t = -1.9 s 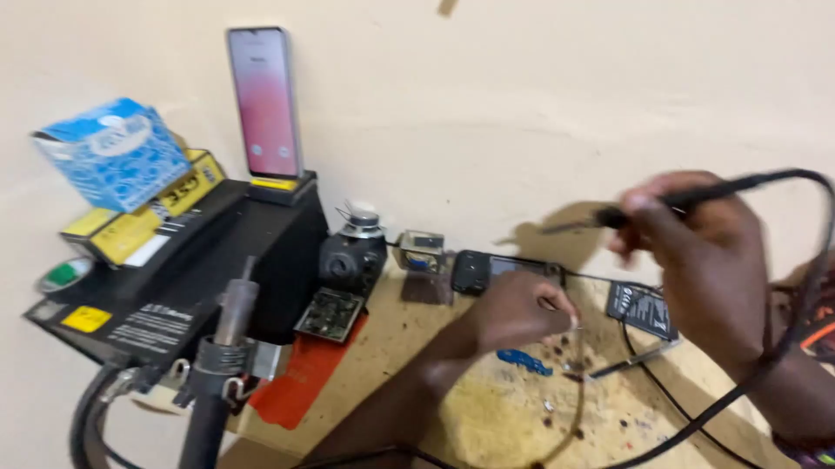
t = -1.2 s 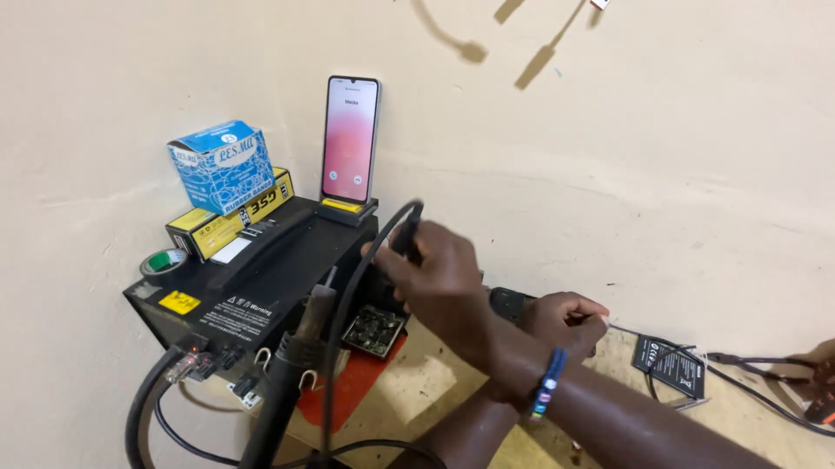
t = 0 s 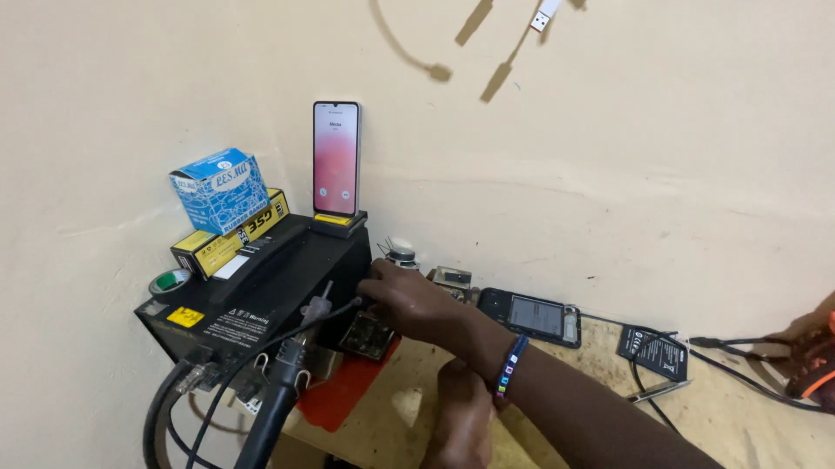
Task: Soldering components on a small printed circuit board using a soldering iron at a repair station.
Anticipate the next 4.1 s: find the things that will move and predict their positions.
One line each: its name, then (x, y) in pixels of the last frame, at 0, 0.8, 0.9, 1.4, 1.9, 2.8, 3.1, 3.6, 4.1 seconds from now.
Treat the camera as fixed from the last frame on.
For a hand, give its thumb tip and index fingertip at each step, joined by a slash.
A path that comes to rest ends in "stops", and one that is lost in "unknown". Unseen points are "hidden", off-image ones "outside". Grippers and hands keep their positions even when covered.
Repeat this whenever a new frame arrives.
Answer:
short piece of solder wire: hidden hidden hidden hidden hidden hidden hidden (536, 279) (573, 313)
left hand: (492, 386)/(493, 400) (496, 310)/(493, 310) (490, 312)/(487, 312) (540, 290)/(537, 288) (539, 286)/(539, 275) (536, 295)/(537, 275) (531, 294)/(532, 269) (530, 281)/(539, 268) (569, 313)/(576, 301)
right hand: (371, 305)/(361, 300) (355, 233)/(325, 193) (347, 232)/(317, 190) (347, 223)/(321, 183) (351, 227)/(322, 192) (342, 235)/(317, 191) (376, 250)/(348, 210) (589, 296)/(573, 277) (586, 324)/(582, 301)

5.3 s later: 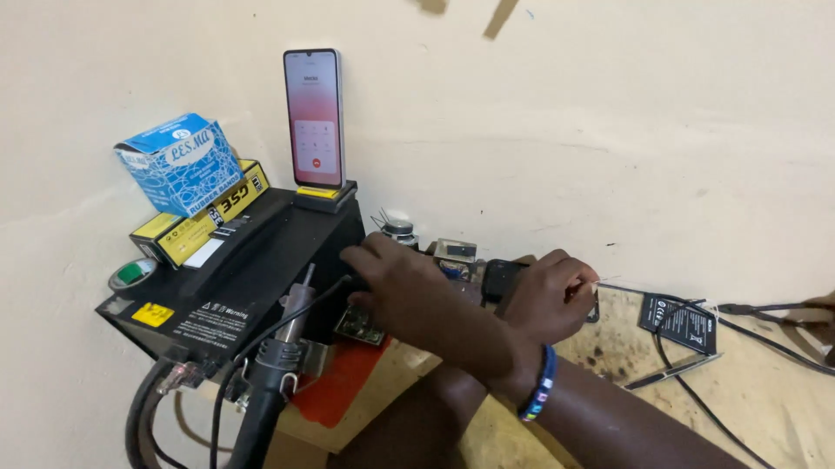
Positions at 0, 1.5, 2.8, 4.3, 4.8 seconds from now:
black soldering iron: (360, 278) (691, 307) (684, 317) stops
short piece of solder wire: (599, 280) (604, 340) (601, 366) (605, 366) (615, 374)
left hand: (590, 286)/(594, 281) (589, 340)/(593, 340) (590, 362)/(589, 363) (591, 358)/(598, 361) (600, 362)/(611, 367)
right hand: (356, 296)/(349, 260) (696, 279)/(703, 272) (676, 296)/(691, 281) (683, 296)/(698, 280) (684, 301)/(698, 283)

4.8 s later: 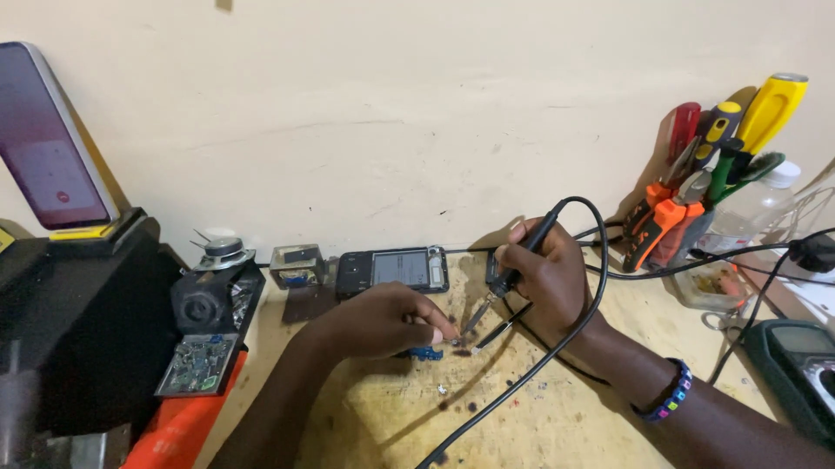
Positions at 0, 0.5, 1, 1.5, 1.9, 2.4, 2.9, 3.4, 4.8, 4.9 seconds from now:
short piece of solder wire: (458, 341) (447, 332) (446, 332) (445, 334) (445, 330) (447, 337) (443, 335) stops
left hand: (441, 335)/(456, 335) (434, 332)/(439, 333) stops
right hand: (501, 255)/(510, 234) (497, 250)/(508, 236) (489, 248)/(502, 236) stops

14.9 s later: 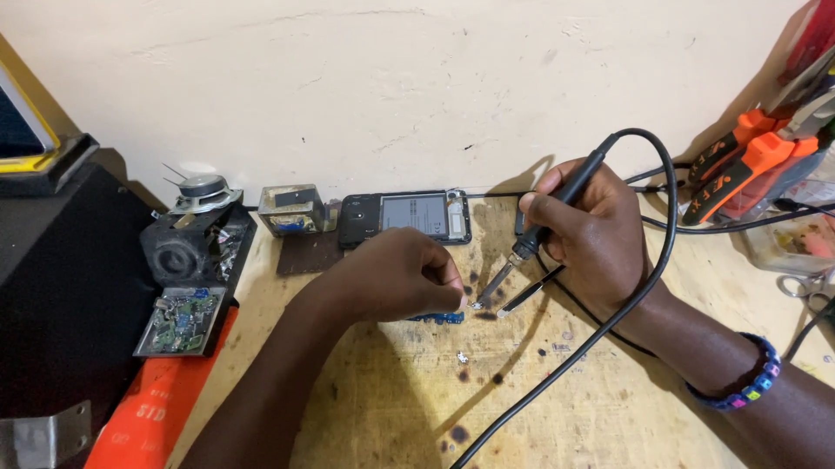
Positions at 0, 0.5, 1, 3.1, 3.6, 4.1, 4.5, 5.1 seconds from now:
black soldering iron: (541, 227) (543, 226) (541, 226) (145, 101) (70, 262) (86, 291) stops
left hand: (462, 301)/(449, 308) (463, 302)/(448, 309) (463, 301)/(448, 309) (455, 260)/(454, 259) (423, 261)/(436, 239) (416, 243)/(423, 231) (461, 236)/(467, 228) (488, 267)/(493, 267)
right hand: (525, 198)/(538, 185) (525, 198)/(537, 185) (526, 199)/(538, 185) (132, 72)/(181, 83) (51, 286)/(71, 256) (229, 345)/(259, 344) (205, 334)/(236, 364) outside

